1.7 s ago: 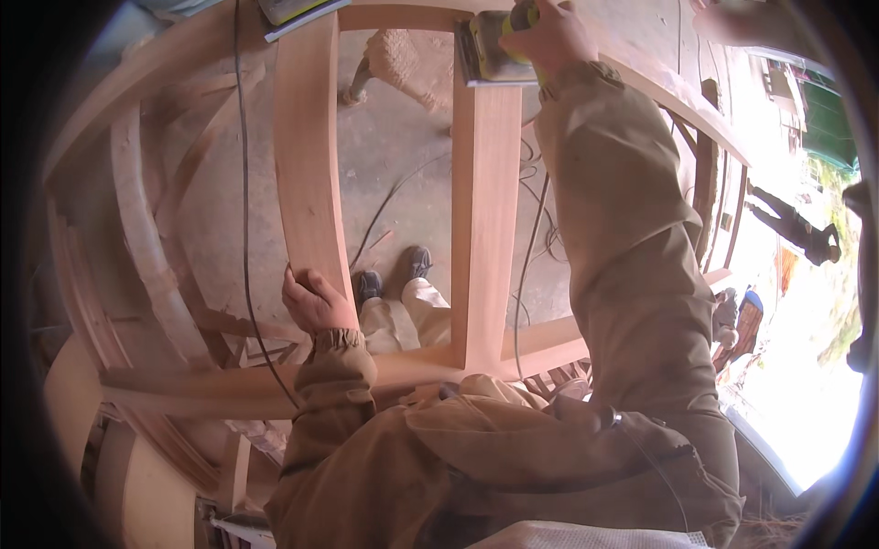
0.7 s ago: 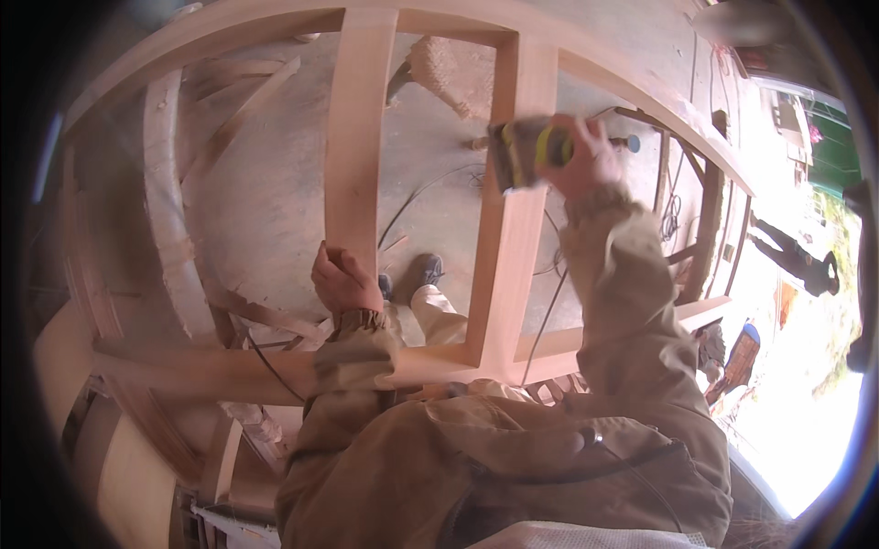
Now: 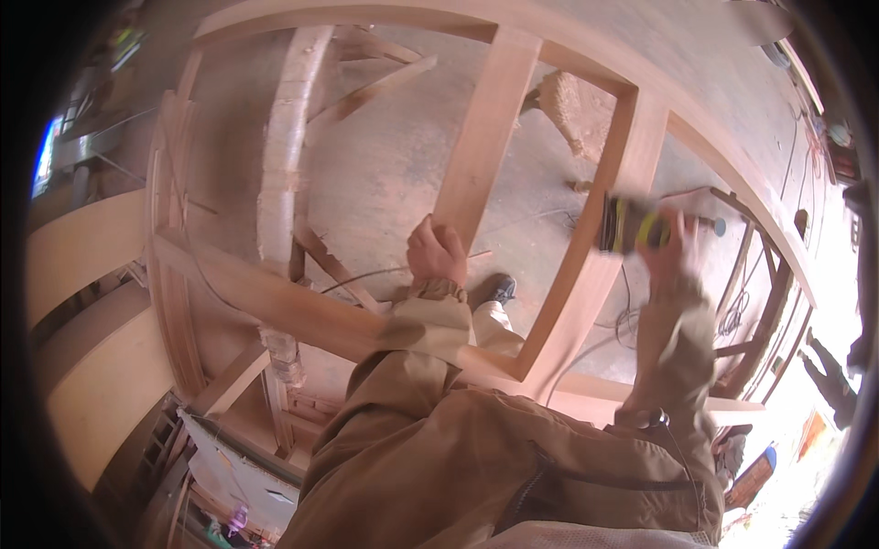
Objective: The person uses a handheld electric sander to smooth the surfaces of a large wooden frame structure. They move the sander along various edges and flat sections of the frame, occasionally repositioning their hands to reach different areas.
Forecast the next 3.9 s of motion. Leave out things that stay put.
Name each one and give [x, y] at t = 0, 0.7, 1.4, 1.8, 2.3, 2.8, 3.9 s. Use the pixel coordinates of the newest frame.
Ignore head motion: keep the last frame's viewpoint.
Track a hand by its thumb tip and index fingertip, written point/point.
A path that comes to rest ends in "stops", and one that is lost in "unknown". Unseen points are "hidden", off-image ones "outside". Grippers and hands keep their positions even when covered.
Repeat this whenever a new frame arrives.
green and grey electric sander: [629, 225] [463, 405] [434, 320] [436, 303] [457, 244] [431, 314] [475, 203]
left hand: [453, 231]/[431, 218] [408, 324]/[409, 299] [446, 325]/[450, 297] [452, 311]/[451, 290] [472, 265]/[465, 228] [444, 308]/[439, 282] [481, 228]/[472, 188]
right hand: [642, 242]/[659, 210] [462, 423]/[474, 402] [426, 331]/[435, 302] [428, 317]/[440, 287] [441, 263]/[454, 232] [419, 322]/[423, 293] [450, 227]/[483, 190]

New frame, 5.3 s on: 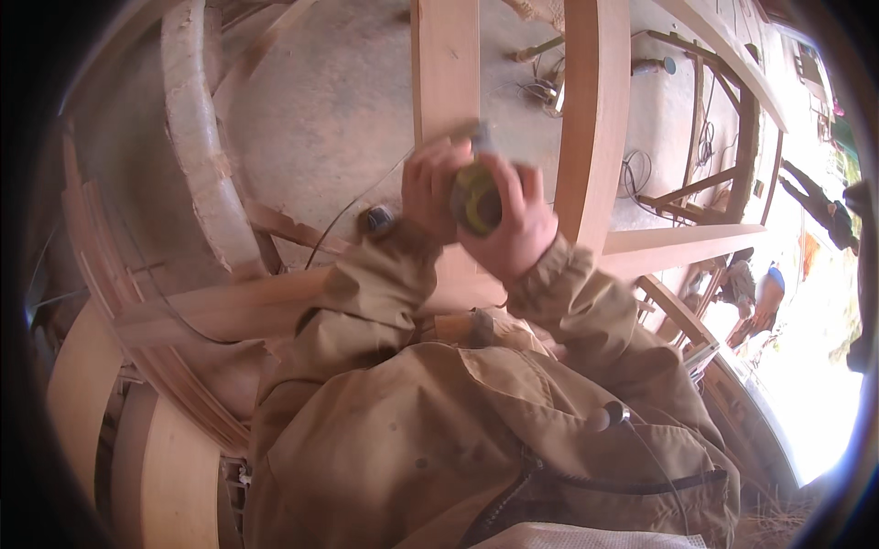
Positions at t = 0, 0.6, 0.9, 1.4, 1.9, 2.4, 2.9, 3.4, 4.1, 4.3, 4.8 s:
green and grey electric sander: [475, 189] [468, 19] [456, 10] outside outside [467, 135] [471, 103] [474, 101] outside outside outside
left hand: [480, 179]/[466, 151] [479, 32]/outside [476, 20]/outside [453, 6]/outside [458, 14]/outside [483, 138]/[455, 100] [476, 118]/[454, 75] [479, 103]/[458, 62] outside outside outside
right hand: [470, 218]/[484, 155] [472, 35]/outside [470, 24]/outside outside [440, 11]/outside [475, 170]/[468, 92] [468, 147]/[473, 68] [471, 131]/[482, 52] outside outside [471, 0]/outside

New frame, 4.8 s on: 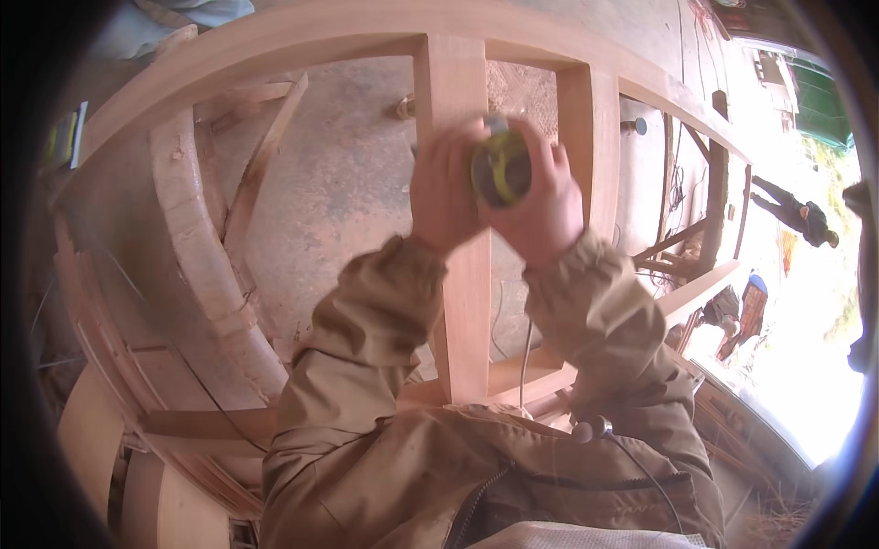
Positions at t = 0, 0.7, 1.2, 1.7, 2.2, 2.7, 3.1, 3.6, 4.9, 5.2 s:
green and grey electric sander: [500, 165] [501, 58] [501, 83] [502, 223] [485, 242] [490, 98] [498, 375] [473, 188] [443, 404] [449, 329]
left hand: [496, 168]/[485, 129] [512, 93]/[482, 47] [502, 104]/[487, 63] [499, 221]/[492, 190] [487, 236]/[473, 207] [500, 130]/[481, 84] [498, 376]/[498, 366] [461, 217]/[442, 175] [338, 390]/[335, 387] [338, 391]/[336, 388]
right hand: [487, 191]/[511, 116] [483, 97]/[508, 24] [482, 118]/[519, 44] [493, 256]/[524, 191] [480, 269]/[506, 207] [478, 139]/[515, 70] [496, 401]/[519, 373] [475, 237]/[505, 166] [466, 409]/[416, 412] [471, 339]/[440, 325]

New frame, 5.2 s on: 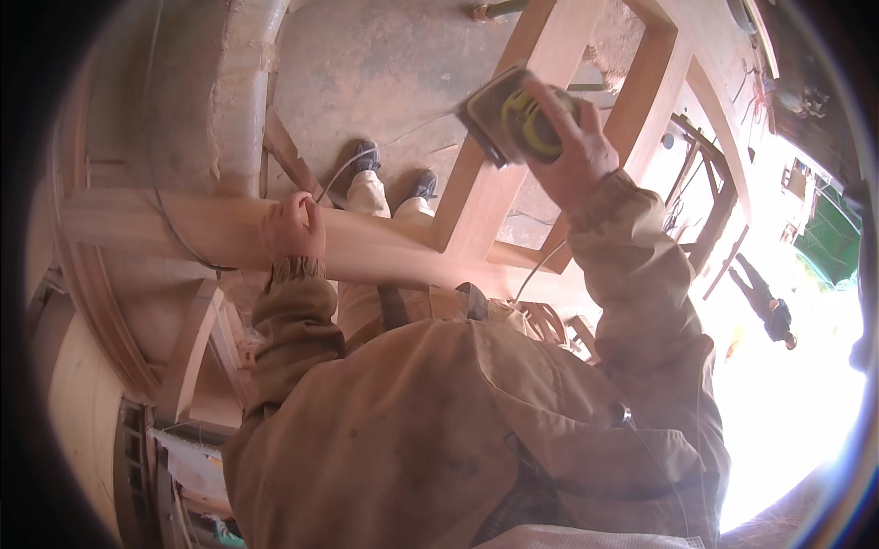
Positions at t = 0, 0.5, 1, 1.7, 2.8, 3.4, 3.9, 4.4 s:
green and grey electric sander: [515, 119] [500, 189] outside outside hidden [424, 104] [438, 65] outside
left hand: [309, 200]/[307, 196] [307, 203]/[305, 198] [311, 210]/[310, 205] [313, 219]/[314, 210] [318, 216]/[319, 205] [331, 115]/[376, 124] [405, 40]/[399, 34] outside
right hand: [524, 152]/[520, 98] [513, 219]/[494, 184] outside outside [479, 3]/outside [366, 167]/[367, 128] [563, 127]/[566, 116] [561, 98]/[529, 108]

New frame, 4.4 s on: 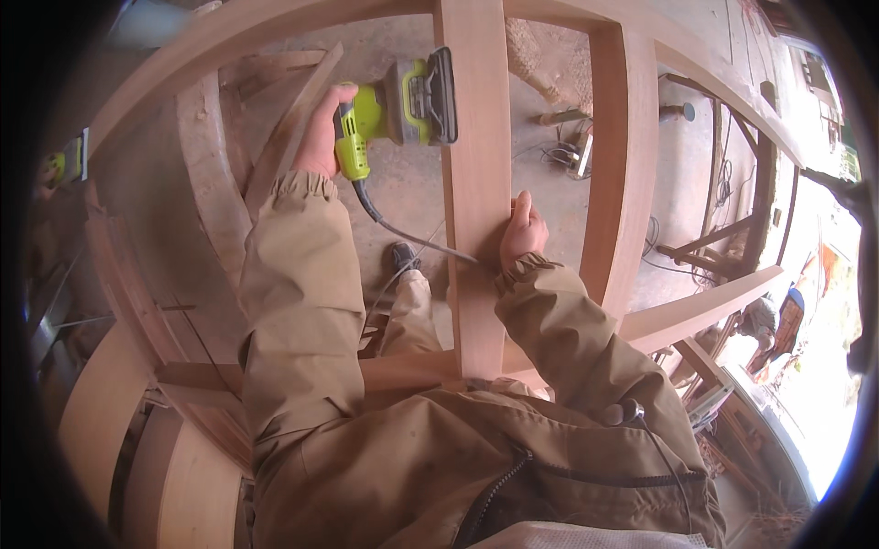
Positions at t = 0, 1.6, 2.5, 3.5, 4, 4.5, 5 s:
green and grey electric sander: [396, 110] [485, 174] [485, 336] [493, 379] [485, 344] [479, 217] [478, 325]
left hand: [353, 90]/[362, 103] [492, 193]/[470, 140] [509, 371]/[491, 335] [414, 384]/[418, 382] [374, 324]/[372, 327] [380, 330]/[379, 330] [380, 335]/[379, 337]
right hand: [528, 191]/[507, 206] [547, 406]/[542, 401] [561, 375]/[570, 358] [485, 402]/[475, 390] [485, 360]/[483, 345] [484, 221]/[503, 174] [483, 337]/[488, 315]

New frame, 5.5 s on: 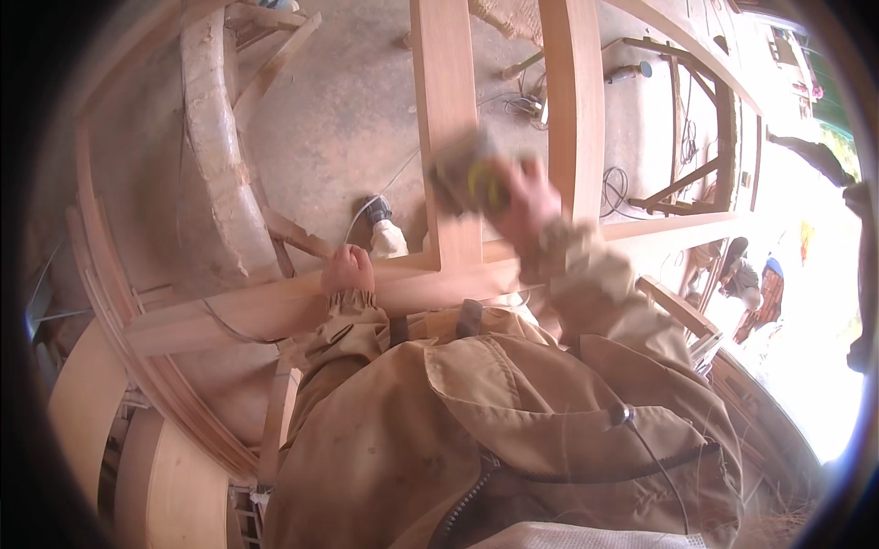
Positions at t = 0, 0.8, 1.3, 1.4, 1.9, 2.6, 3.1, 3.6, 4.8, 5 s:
green and grey electric sander: [470, 177] [505, 232] [495, 91] [502, 134] outside outside outside outside [440, 205] [419, 175]
left hand: [354, 247]/[352, 252] [356, 240]/[352, 241] [394, 156]/[404, 162] [401, 155]/[405, 163] [391, 167]/[401, 175] [396, 169]/[402, 180] [399, 167]/[410, 176] [403, 166]/[408, 180] [320, 264]/[320, 257] [328, 265]/[328, 258]
right hand: [478, 194]/[486, 161] [519, 254]/[535, 208] [512, 102]/[534, 67] [515, 154]/[539, 113] outside outside outside outside [464, 233]/[427, 221] [440, 185]/[405, 162]

